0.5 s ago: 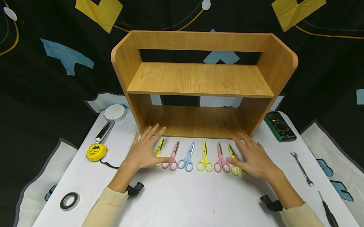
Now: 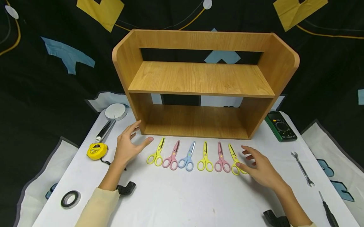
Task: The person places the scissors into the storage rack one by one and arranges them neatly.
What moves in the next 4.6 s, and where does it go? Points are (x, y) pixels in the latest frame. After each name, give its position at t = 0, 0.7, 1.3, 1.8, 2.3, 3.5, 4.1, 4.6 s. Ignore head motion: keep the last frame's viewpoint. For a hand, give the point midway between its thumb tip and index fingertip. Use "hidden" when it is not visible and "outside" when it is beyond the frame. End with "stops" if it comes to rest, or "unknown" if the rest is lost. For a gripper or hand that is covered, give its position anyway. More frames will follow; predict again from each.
yellow scissors: (235, 161) (236, 162) (238, 154) (212, 104) (165, 74) (148, 77) stops
left hand: (143, 129) (135, 121) stops
right hand: (234, 155) (236, 168) (238, 156) (213, 110) (165, 76) (161, 82) (210, 124) (216, 155)

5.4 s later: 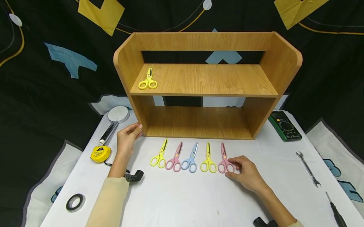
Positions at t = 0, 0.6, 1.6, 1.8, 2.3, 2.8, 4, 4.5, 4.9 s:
pink scissors: (225, 159) (225, 159) (183, 78) (175, 75) (168, 79) stops
right hand: (223, 167) (225, 164) (183, 84) (173, 79) (165, 83) (176, 81) (210, 159) (208, 163) (206, 166)

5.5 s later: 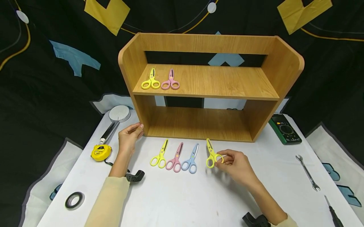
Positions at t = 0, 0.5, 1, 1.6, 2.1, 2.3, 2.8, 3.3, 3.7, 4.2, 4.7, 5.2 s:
yellow scissors: (213, 154) (212, 104) (193, 78) (188, 80) stops
blue scissors: (192, 160) (192, 160) (192, 160) (192, 160) (192, 160) (192, 160) (192, 160) (192, 160) (192, 160) (192, 158) (197, 163) (202, 151)
right hand: (211, 158) (212, 113) (192, 82) (186, 85) (194, 90) (202, 105) (203, 144) (193, 161) (188, 166) (190, 167) (197, 167) (203, 154)

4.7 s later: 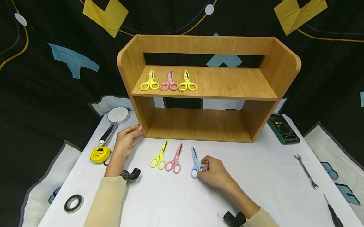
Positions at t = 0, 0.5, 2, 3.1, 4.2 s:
blue scissors: (197, 163) (202, 152) (206, 82) stops
right hand: (197, 168) (203, 155) (206, 87) (193, 141) (173, 166)

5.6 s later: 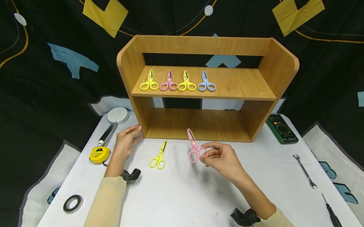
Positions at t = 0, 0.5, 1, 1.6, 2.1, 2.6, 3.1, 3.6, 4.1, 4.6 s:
pink scissors: (196, 147) (230, 94) (227, 81) (224, 83) stops
yellow scissors: (160, 156) (160, 156) (160, 156) (160, 156) (160, 156) (160, 156) (160, 156) (160, 156) (164, 156) (178, 151)
right hand: (197, 153) (230, 102) (226, 83) (224, 86) (217, 109) (176, 152) (161, 160) (157, 164) (162, 161) (178, 157)

